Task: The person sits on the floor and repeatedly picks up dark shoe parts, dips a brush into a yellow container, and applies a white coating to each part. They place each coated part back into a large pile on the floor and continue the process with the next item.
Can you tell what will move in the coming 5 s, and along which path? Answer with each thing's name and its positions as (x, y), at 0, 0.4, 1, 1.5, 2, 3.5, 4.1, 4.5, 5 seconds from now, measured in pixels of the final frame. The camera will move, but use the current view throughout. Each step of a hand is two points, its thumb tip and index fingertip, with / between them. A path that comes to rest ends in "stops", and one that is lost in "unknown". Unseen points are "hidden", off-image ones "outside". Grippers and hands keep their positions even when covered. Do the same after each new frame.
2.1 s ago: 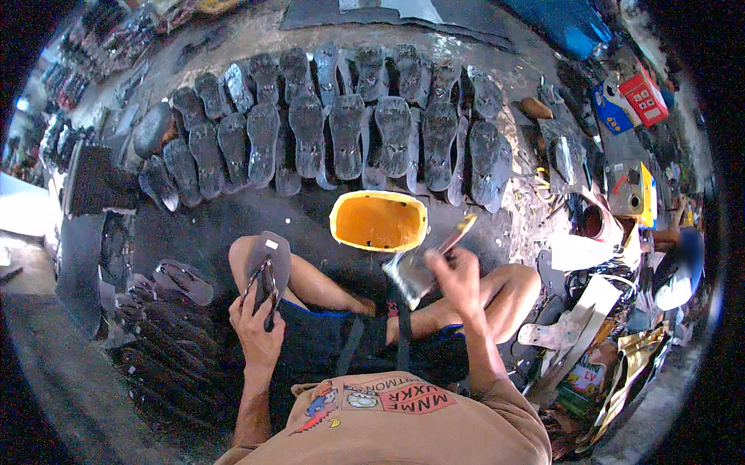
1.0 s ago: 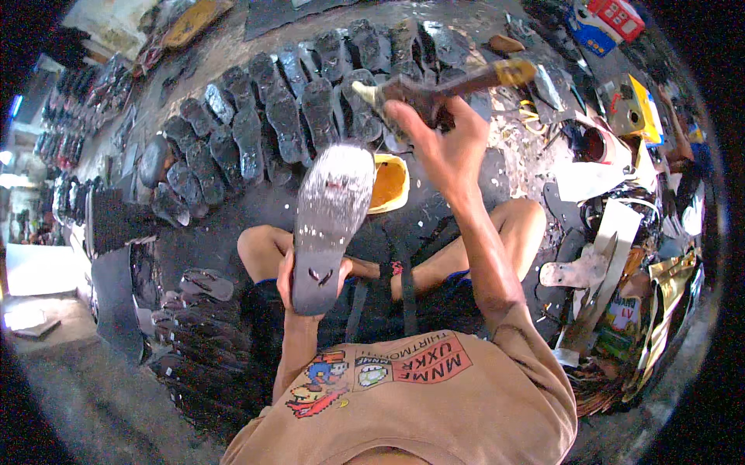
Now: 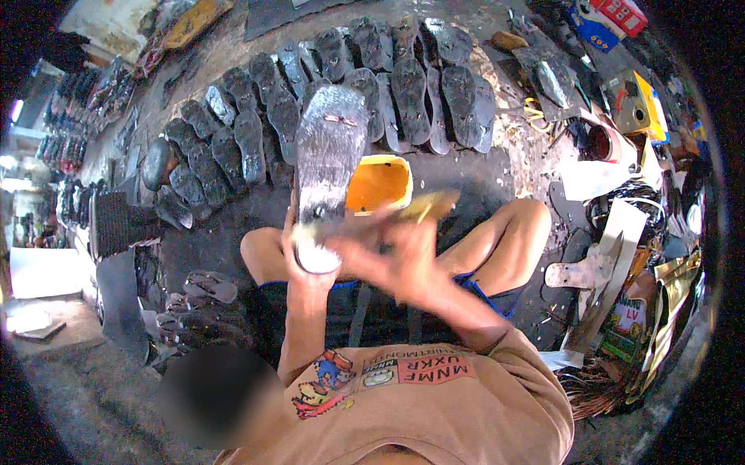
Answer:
wide glue brush with wooden handle: (378, 223) (440, 166) (490, 141) (391, 171) (425, 212) (348, 250) (343, 259) (416, 181) (462, 141)
black flip-flop: (326, 178) (219, 92) (303, 57) stops
black flip-flop: (211, 286) (211, 286) (208, 290) (207, 293) (268, 266) (316, 195) (337, 174) (238, 100) (274, 67)
left hand: (288, 225)/(305, 199) (192, 110)/(202, 89) (293, 88)/(294, 85) (207, 286)/(206, 295) (279, 297)/(270, 275) (286, 237)/(303, 210) (302, 200)/(321, 180) (223, 108)/(225, 91) (267, 81)/(270, 80)
right hand: (346, 241)/(356, 220) (411, 179)/(417, 170) (483, 141)/(485, 145) (389, 177)/(393, 168) (423, 204)/(431, 202) (325, 246)/(339, 223) (342, 244)/(348, 231) (390, 196)/(399, 191) (448, 143)/(453, 145)

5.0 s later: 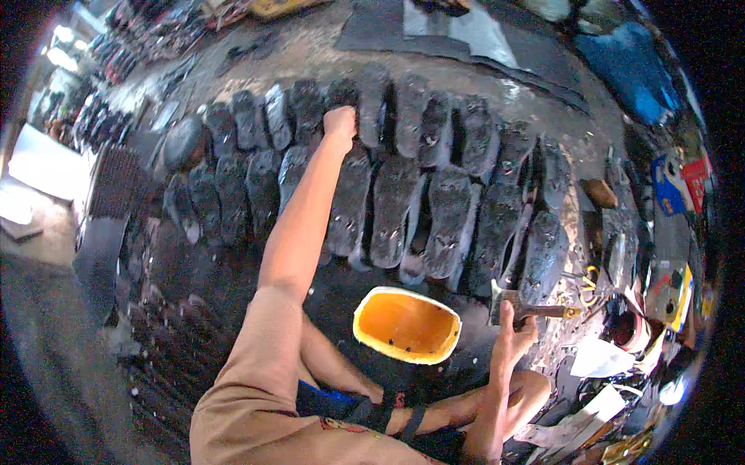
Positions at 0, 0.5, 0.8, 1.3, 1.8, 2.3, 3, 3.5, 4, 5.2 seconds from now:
wide glue brush with wooden handle: (526, 309) (462, 321) (435, 324) (480, 360) (503, 333) (507, 344) (376, 350) (428, 373) (427, 416) (489, 370)
black flip-flop: hidden (208, 302) (211, 305) (252, 316) (262, 333) (316, 264) stops
black flip-flop: hidden hidden hidden hidden hidden (216, 349) (345, 365) (349, 368) (373, 350) (386, 369)
left hand: (366, 113)/(370, 114) (218, 299)/(206, 303) (205, 300)/(205, 309) (239, 337)/(234, 328) (261, 379)/(252, 357) (222, 373)/(219, 355) (306, 370)/(341, 364) (294, 373)/(347, 374) (327, 361)/(356, 336) (337, 363)/(371, 346)
right hand: (515, 306)/(516, 305) (464, 335)/(478, 327) (446, 329)/(457, 322) (490, 354)/(488, 347) (523, 342)/(504, 339) (521, 353)/(512, 344) (360, 364)/(384, 350) (415, 374)/(446, 357) (361, 428)/(369, 421) (429, 408)/(451, 390)

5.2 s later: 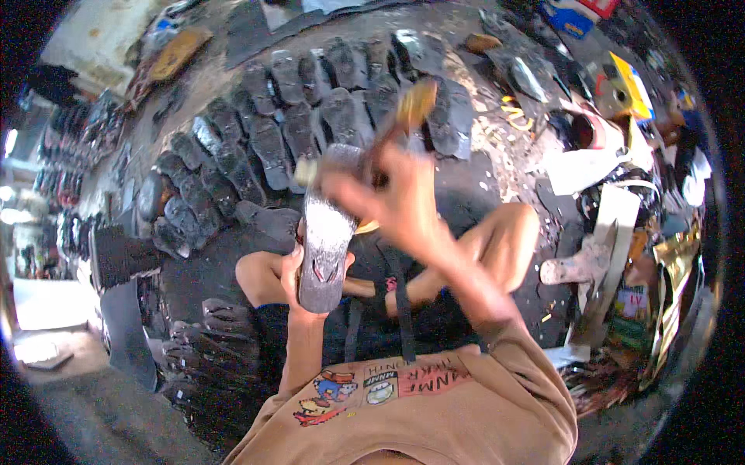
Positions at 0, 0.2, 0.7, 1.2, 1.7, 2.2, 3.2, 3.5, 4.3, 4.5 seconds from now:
wide glue brush with wooden handle: (368, 153) (367, 233) (406, 157) (470, 137) (490, 139) (373, 184) (316, 224) (344, 241) (374, 179) (386, 238)
black flip-flop: (268, 221) (268, 221) (268, 221) (268, 221) (268, 221) (278, 237) (303, 238) (309, 241) (329, 216) (315, 192)
black flip-flop: (328, 230) (330, 217) (332, 241) (308, 39) (330, 59) stops
left hand: (284, 241)/(308, 220) (305, 248)/(315, 233) (303, 258)/(327, 239) (294, 46)/(298, 43) (264, 132)/(258, 115) (258, 224)/(262, 208) (274, 267)/(308, 249) (279, 276)/(314, 262) (298, 229)/(319, 211) (286, 215)/(304, 192)
right hand: (345, 210)/(360, 193) (363, 209)/(376, 201) (384, 152)/(395, 142) (452, 140)/(463, 143) (482, 132)/(485, 138) (373, 191)/(378, 182) (317, 225)/(330, 207) (324, 234)/(332, 217) (336, 233)/(349, 217) (329, 272)/(338, 251)

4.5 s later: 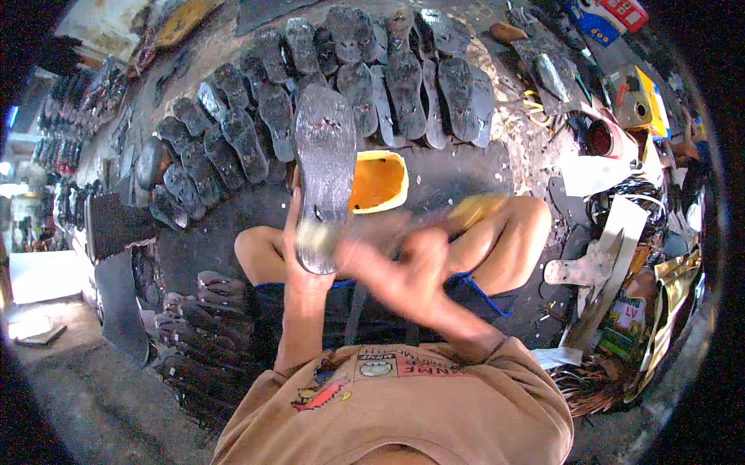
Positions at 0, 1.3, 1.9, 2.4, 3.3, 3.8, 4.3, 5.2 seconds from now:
wide glue brush with wooden handle: (398, 230) (506, 126) (516, 129) (380, 166) (413, 143) (347, 184) (404, 112) (384, 188)
black flip-flop: (324, 177) outside (368, 16) (381, 27) stops
black flip-flop: (221, 285) hidden hidden (214, 291) (258, 246) (308, 229) (314, 233) (304, 184)
left hand: (290, 199)/(310, 175) (324, 6)/(335, 6) (317, 127)/(321, 128) (225, 285)/(226, 294) (268, 275)/(276, 256) (285, 254)/(319, 241) (277, 271)/(319, 250) (282, 204)/(292, 181)
right hand: (336, 263)/(346, 242) (485, 121)/(494, 124) (508, 129)/(511, 131) (378, 174)/(383, 164) (431, 127)/(417, 122) (319, 181)/(324, 169) (352, 163)/(365, 145) (319, 245)/(327, 230)

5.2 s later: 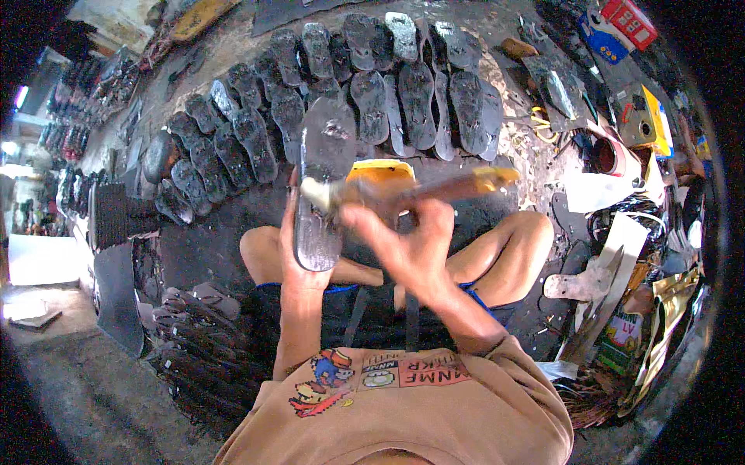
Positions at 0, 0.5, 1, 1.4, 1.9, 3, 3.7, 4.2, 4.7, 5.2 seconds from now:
wide glue brush with wooden handle: (402, 193) (430, 141) (401, 78) (427, 139) (484, 143) (450, 192) (442, 162) (343, 172) (381, 168) (402, 168)
black flip-flop: (322, 184) (339, 184) (343, 197) (183, 80) (254, 76) stops
black flip-flop: hidden hidden hidden hidden hidden (170, 376) (292, 274) (323, 248) (325, 238) (337, 199)
left hand: (298, 202)/(308, 181) (298, 202)/(319, 177) (296, 224)/(324, 197) (185, 87)/(184, 85) (252, 93)/(254, 92) (183, 389)/(184, 402) (287, 309)/(286, 292) (294, 268)/(328, 246) (287, 270)/(329, 248) (301, 215)/(323, 196)
right hand: (334, 244)/(342, 230) (384, 160)/(394, 159) (371, 116)/(394, 110) (410, 146)/(418, 143) (471, 145)/(483, 143) (440, 191)/(447, 189) (461, 156)/(445, 151) (321, 206)/(338, 184) (362, 165)/(376, 147) (348, 209)/(360, 198)

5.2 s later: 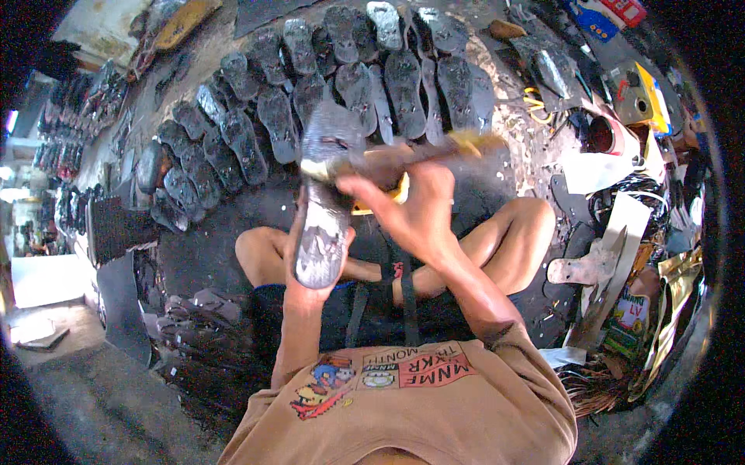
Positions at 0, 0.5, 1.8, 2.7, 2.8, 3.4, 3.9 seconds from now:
wide glue brush with wooden handle: (393, 159) (415, 184) (529, 138) (430, 153) (396, 159) (438, 160) (433, 135)
black flip-flop: (326, 195) (322, 168) outside hidden hidden (449, 28) (449, 28)
black flip-flop: hidden hidden hidden (185, 374) (199, 378) (188, 368) (275, 247)
left hand: (294, 213)/(315, 192) (306, 202)/(317, 174) (395, 2)/outside (194, 367)/(188, 378) (210, 386)/(206, 399) (193, 368)/(193, 376) (281, 286)/(284, 266)
right hand: (339, 205)/(352, 193) (364, 209)/(369, 198) (508, 128)/(517, 135) (434, 145)/(450, 141) (396, 165)/(403, 157) (430, 158)/(439, 156) (451, 116)/(439, 114)

